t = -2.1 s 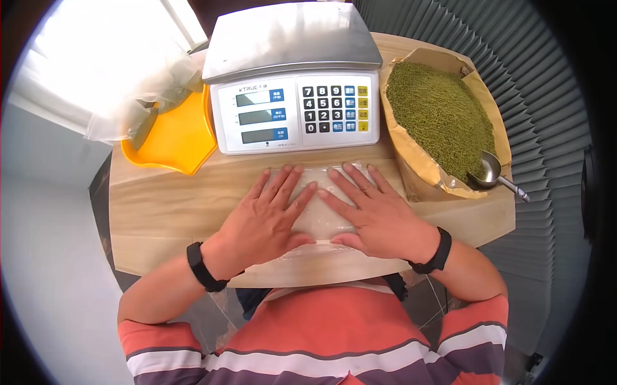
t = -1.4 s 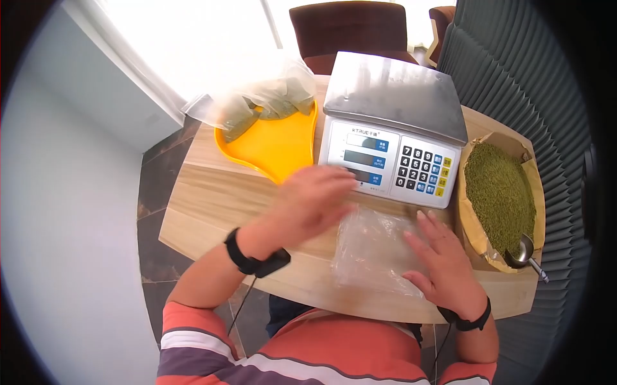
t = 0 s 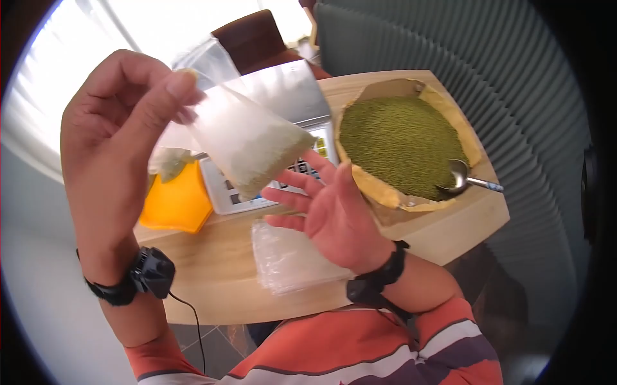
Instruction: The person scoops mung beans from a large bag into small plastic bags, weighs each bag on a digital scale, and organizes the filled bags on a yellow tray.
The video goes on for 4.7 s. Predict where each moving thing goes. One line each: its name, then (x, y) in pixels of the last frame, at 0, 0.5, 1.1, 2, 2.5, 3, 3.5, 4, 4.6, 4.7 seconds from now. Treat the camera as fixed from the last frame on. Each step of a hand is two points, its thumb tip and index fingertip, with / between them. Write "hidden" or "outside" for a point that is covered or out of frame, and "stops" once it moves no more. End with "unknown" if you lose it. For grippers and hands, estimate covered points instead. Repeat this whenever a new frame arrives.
small clear zip bag: (241, 130) (380, 123) (435, 105) (451, 88) (446, 97) (446, 101) (439, 88) (433, 88) (441, 109) (441, 109)
left hand: (185, 85)/(180, 93) (390, 80)/(374, 77) (407, 91)/(399, 92) (329, 205)/(331, 181) (345, 216)/(346, 192) (399, 108)/(387, 98) (391, 99)/(394, 110) (386, 104)/(389, 115) (393, 111)/(393, 122) (393, 111)/(393, 122)
right hand: (348, 157)/(292, 151) (432, 132)/(380, 111) (481, 87)/(465, 87) (444, 49)/(455, 62) (435, 57)/(446, 70) (447, 48)/(450, 65) (487, 66)/(472, 77) (492, 93)/(490, 97) (488, 100)/(481, 95) (487, 94)/(480, 88)

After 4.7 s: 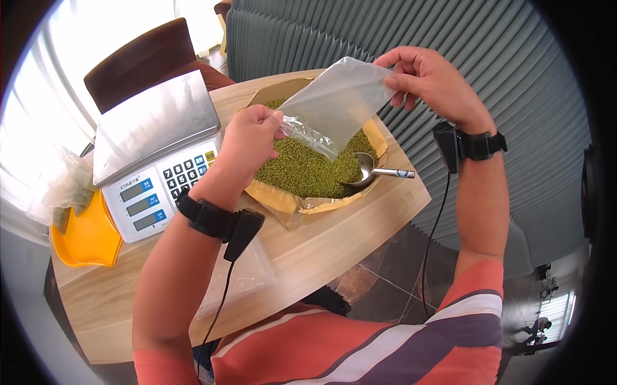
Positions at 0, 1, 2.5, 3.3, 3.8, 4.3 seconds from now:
small clear zip bag: (335, 104) (347, 89) (358, 77) (346, 82) (343, 87) (342, 91)
left hand: (282, 113)/(283, 124) (313, 129)/(310, 134) (296, 143)/(292, 139) (313, 151)/(313, 147) (320, 145)/(324, 152) (304, 124)/(310, 118)
right hand: (386, 81)/(379, 76) (380, 34)/(380, 53) (382, 39)/(382, 50) (391, 37)/(379, 48) (387, 42)/(376, 54) (381, 46)/(372, 61)

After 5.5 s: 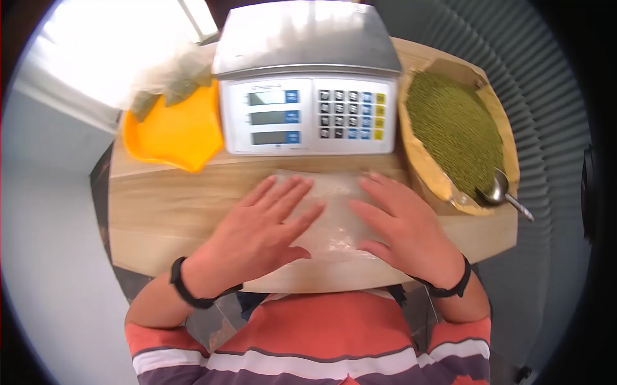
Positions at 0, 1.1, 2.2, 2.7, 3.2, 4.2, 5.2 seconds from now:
small clear zip bag: (174, 82) (152, 74) outside (453, 120) (450, 136) (445, 140) (510, 116)
left hand: (304, 252)/(323, 203) (140, 75)/(133, 68) outside/(119, 21) (413, 35)/(433, 63) (396, 107)/(377, 100) (386, 132)/(375, 73) (275, 143)/(280, 156)
right hand: (369, 242)/(362, 208) (378, 239)/(391, 214) (395, 199)/(363, 149) (468, 119)/(414, 98) (486, 123)/(447, 109) (498, 132)/(455, 109) (532, 82)/(527, 84)

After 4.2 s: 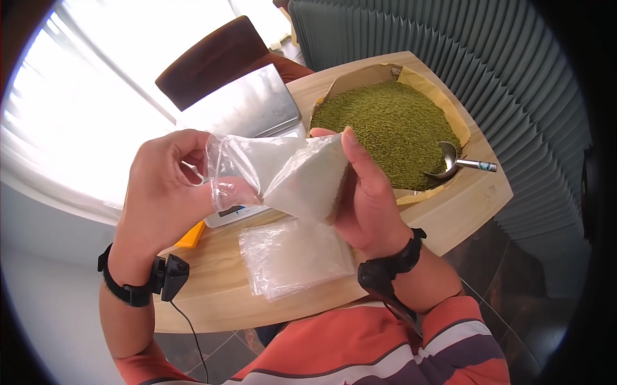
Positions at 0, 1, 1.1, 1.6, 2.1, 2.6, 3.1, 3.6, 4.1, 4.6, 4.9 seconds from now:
small clear zip bag: (280, 175) (407, 89) (407, 87) (406, 75) (417, 87) (418, 83) (430, 87) (409, 72) (411, 66) (423, 89) (421, 82)
left hand: (234, 193)/(225, 158) (222, 213)/(232, 220) (222, 215)/(232, 223) (244, 225)/(248, 232) (245, 225)/(248, 233) (300, 161)/(300, 168) (373, 79)/(383, 92) (348, 80)/(362, 80) (357, 77)/(374, 79) (361, 78)/(383, 87) (349, 82)/(367, 89)
right hand: (353, 129)/(314, 134) (399, 42)/(405, 46) (390, 38)/(398, 43) (388, 33)/(399, 39) (400, 40)/(409, 43) (414, 33)/(415, 36) (452, 32)/(446, 50) (471, 32)/(447, 51) (469, 63)/(457, 61) (456, 41)/(452, 57) (457, 24)/(452, 45)

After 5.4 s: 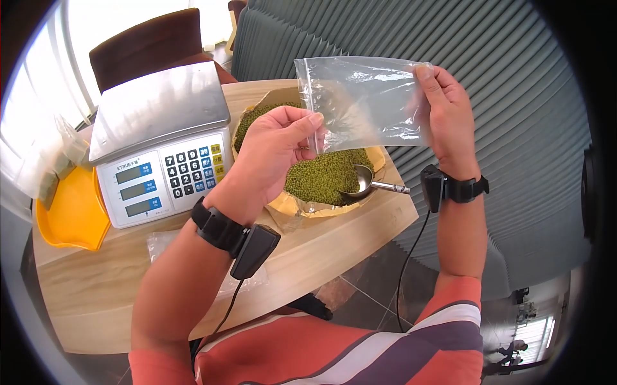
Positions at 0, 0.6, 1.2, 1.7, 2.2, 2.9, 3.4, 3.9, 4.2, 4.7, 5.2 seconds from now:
small clear zip bag: (364, 103) (311, 132) (217, 220) (201, 255) (202, 259) (208, 264) stops
small clear zip bag: (40, 182) (40, 182) (40, 182) (40, 182) (40, 182) (40, 182) (40, 179) (28, 188) (46, 182) (238, 186) (349, 138)
left hand: (312, 114)/(317, 119) (242, 107)/(246, 117) (149, 203)/(151, 209) (159, 242)/(154, 248) (184, 288)/(179, 249) (106, 235)/(95, 220) (23, 173)/(20, 175) (12, 161)/(9, 167) (18, 134)/(16, 142) (249, 132)/(231, 122) (184, 155)/(192, 161)
right hand: (421, 66)/(408, 74) (388, 85)/(369, 86) (275, 152)/(265, 160) (228, 237)/(223, 222) (229, 276)/(214, 239) (238, 279)/(212, 240) (254, 260)/(243, 235) (255, 259)/(245, 238) (223, 265)/(211, 239) (299, 161)/(229, 162) (397, 121)/(381, 114)

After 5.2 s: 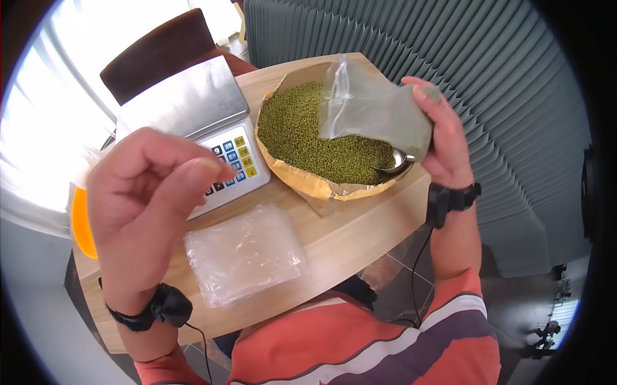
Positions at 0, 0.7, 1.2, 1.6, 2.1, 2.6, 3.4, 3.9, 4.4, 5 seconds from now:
small clear zip bag: (376, 111) (383, 84) (380, 95) (386, 94) (384, 81) (373, 68) (382, 84) (381, 93) (373, 94) (372, 76)
right hand: (422, 88)/(404, 82) (381, 47)/(378, 47) (366, 55)/(368, 53) (373, 58)/(371, 52) (390, 38)/(383, 38) (423, 43)/(406, 42) (417, 49)/(414, 60) (423, 38)/(414, 53) (413, 47)/(406, 57) (425, 45)/(412, 56)

